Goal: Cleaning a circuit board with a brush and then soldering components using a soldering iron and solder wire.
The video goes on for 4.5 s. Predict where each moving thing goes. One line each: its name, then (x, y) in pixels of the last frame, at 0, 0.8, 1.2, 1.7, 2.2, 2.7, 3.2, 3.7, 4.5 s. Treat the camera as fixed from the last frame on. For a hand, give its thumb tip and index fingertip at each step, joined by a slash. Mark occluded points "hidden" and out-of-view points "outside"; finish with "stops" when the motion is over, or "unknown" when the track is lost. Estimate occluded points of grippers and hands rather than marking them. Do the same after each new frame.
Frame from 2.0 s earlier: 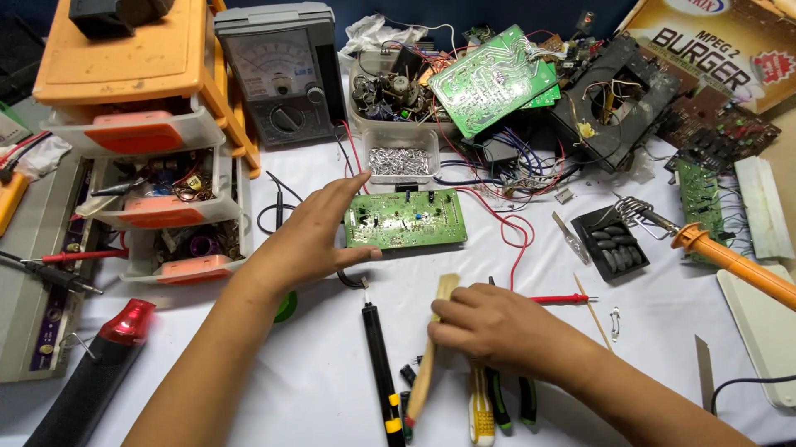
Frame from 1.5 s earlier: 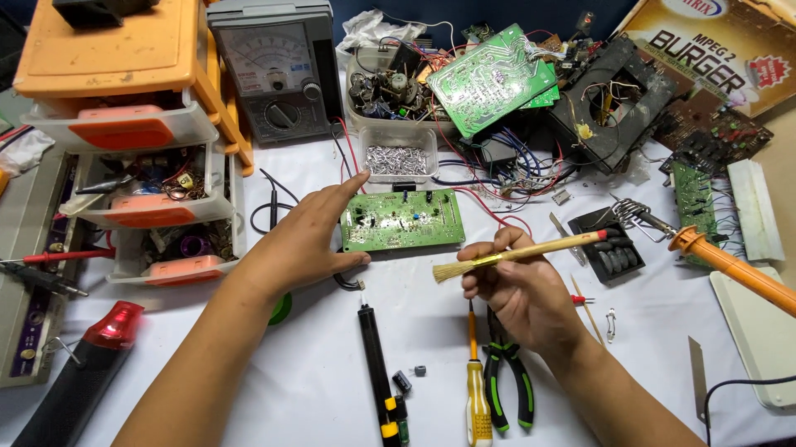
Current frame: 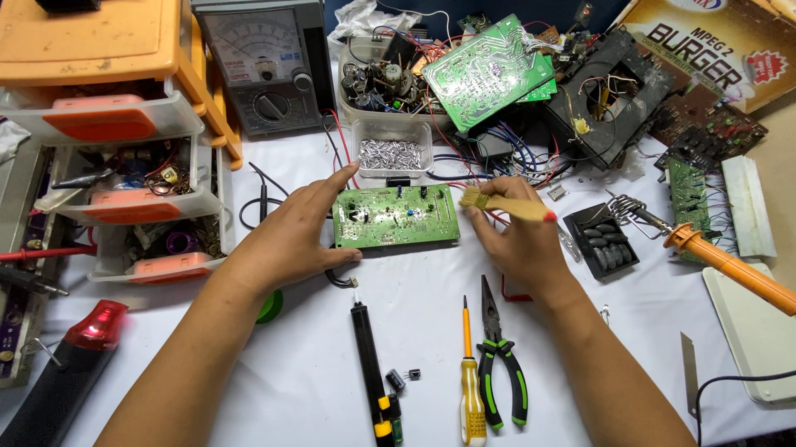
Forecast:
wooden brush with red tip: (510, 206) (503, 199) (496, 199) (480, 207) (474, 209) (504, 193) (493, 206) (471, 221) (467, 231)
right hand: (475, 209)/(485, 195) (461, 201)/(479, 191) (453, 199)/(470, 192) (451, 197)/(456, 188) (442, 206)/(447, 188) (463, 190)/(476, 175) (458, 205)/(471, 196) (435, 224)/(445, 206) (429, 217)/(433, 206)

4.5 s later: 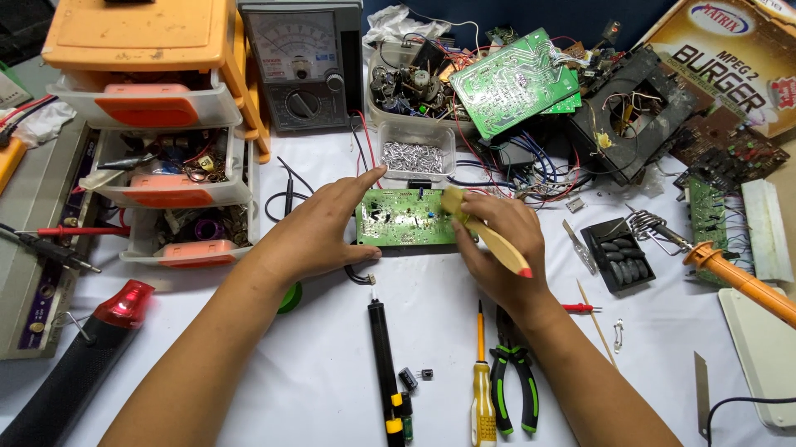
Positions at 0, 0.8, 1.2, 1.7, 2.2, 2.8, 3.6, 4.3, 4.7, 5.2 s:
wooden brush with red tip: (489, 236) (484, 244) (440, 248) (434, 231) (455, 193) (378, 183) (387, 194) (426, 166) (414, 170) (439, 168)
left hand: (377, 256)/(378, 168) (378, 256)/(379, 169) (378, 256)/(380, 170) (380, 259)/(377, 167) (373, 259)/(371, 161) (365, 252)/(356, 143) (369, 253)/(360, 148) (368, 258)/(365, 152) stops
right hand: (451, 220)/(457, 209) (453, 234)/(462, 229) (412, 249)/(419, 234) (405, 241)/(410, 223) (413, 214)/(416, 189) (358, 219)/(357, 196) (364, 232)/(361, 201) (395, 195)/(401, 169) (386, 195)/(390, 173) (412, 186)/(410, 167)

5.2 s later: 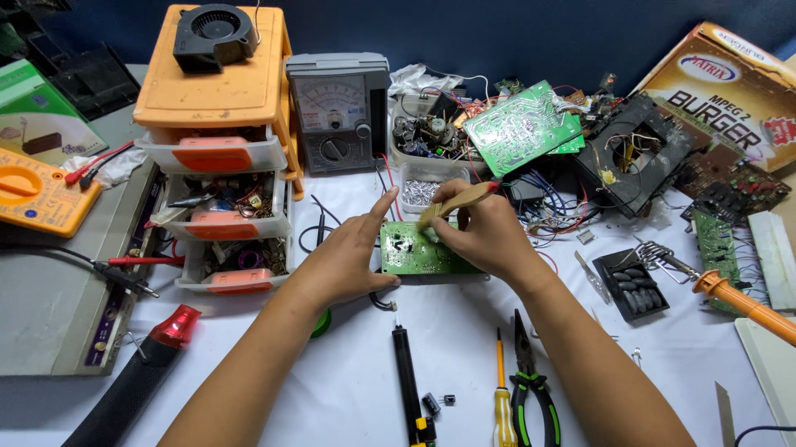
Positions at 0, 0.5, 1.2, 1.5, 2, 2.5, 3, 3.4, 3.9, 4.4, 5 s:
wooden brush with red tip: (458, 202) (449, 211) (442, 212) (447, 218) (455, 202) (436, 203) (459, 202) (474, 220) (499, 205) (483, 226) (485, 220)
right hand: (434, 219)/(431, 202) (427, 238)/(421, 217) (422, 236)/(416, 214) (423, 239)/(421, 220) (436, 217)/(434, 204) (415, 225)/(416, 208) (436, 217)/(437, 203) (453, 228)/(444, 211) (470, 220)/(473, 208) (455, 235)/(459, 226) (453, 233)/(458, 219)

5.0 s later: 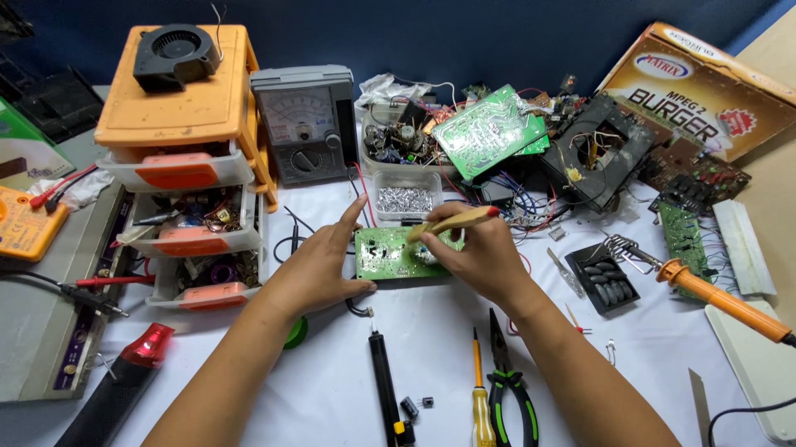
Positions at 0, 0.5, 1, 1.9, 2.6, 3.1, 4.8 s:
wooden brush with red tip: (451, 222) (415, 245) (403, 237) (423, 258) (448, 258) (451, 377) (442, 399)
left hand: (364, 291)/(358, 200) (365, 290)/(359, 199) (364, 289)/(360, 200) (367, 292)/(359, 200) (366, 291)/(360, 200) (373, 292)/(368, 200) (331, 296)/(332, 262)
right hand: (422, 237)/(426, 223) (390, 269)/(390, 249) (376, 253)/(381, 244) (393, 277)/(399, 267) (420, 275)/(423, 264) (437, 364)/(429, 351) (731, 303)/(731, 290)

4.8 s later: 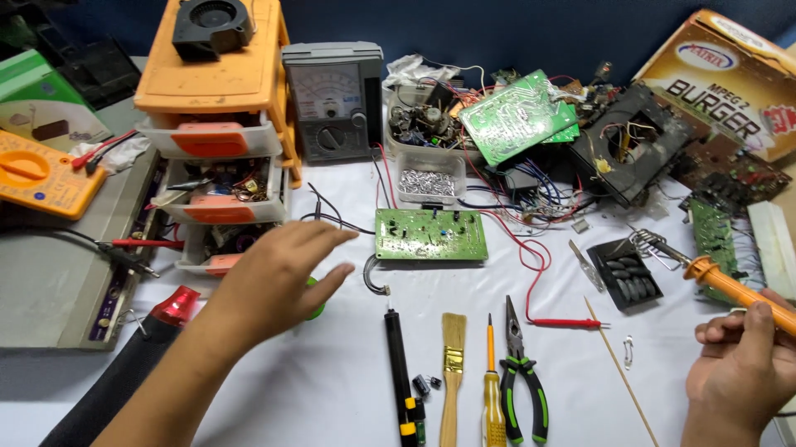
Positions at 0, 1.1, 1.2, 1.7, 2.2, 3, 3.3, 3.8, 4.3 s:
orange soldering iron: (723, 283) outside (791, 264) (594, 228) (563, 250) (563, 250) (566, 250) (557, 253) (577, 249)
green solder wire spool: (311, 300) hidden hidden (314, 301) (314, 301) (335, 270) (338, 272) (343, 274) (333, 270)
left hand: (351, 268)/(354, 235) (333, 297)/(327, 290) (331, 293)/(323, 293) (324, 289)/(317, 291) (323, 284)/(316, 293) (354, 250)/(352, 252) (360, 248)/(361, 249) (353, 255)/(354, 257) (354, 250)/(358, 249)
right hand: (761, 304)/(761, 291) outside/(782, 324) outside/(792, 287) (593, 228)/(595, 218) (564, 247)/(560, 238) (574, 242)/(561, 235) (575, 243)/(563, 235) (567, 247)/(553, 240) (587, 244)/(572, 236)

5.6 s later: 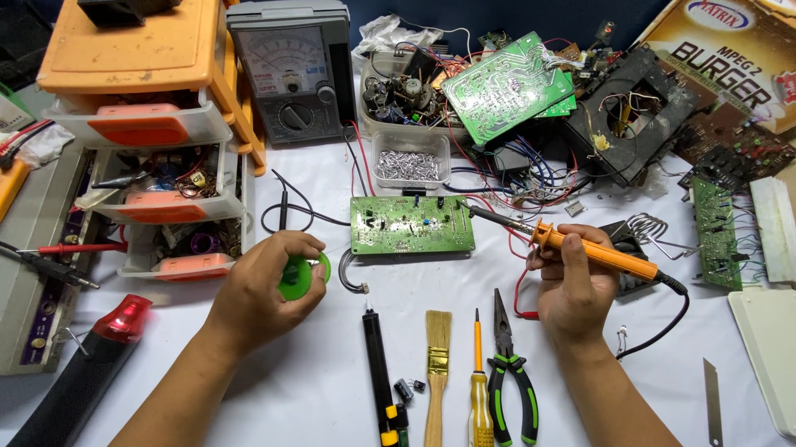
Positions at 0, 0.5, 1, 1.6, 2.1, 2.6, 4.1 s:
orange soldering iron: (567, 245) (559, 245) (558, 246) (555, 245) (554, 244) (556, 246) (556, 268)
green solder wire spool: (300, 274) (318, 257) (323, 214) (356, 196) (333, 182) (350, 198) (362, 179)
left hand: (325, 268)/(317, 258) (339, 247)/(324, 235) (351, 219)/(316, 183) (371, 209)/(364, 170) (345, 187)/(339, 163) (369, 204)/(363, 180) (366, 199)/(372, 156)
right hand: (576, 234)/(562, 225) (567, 237)/(555, 228) (568, 237)/(552, 230) (565, 237)/(551, 231) (563, 238)/(549, 233) (565, 239)/(550, 233) (553, 262)/(548, 259)

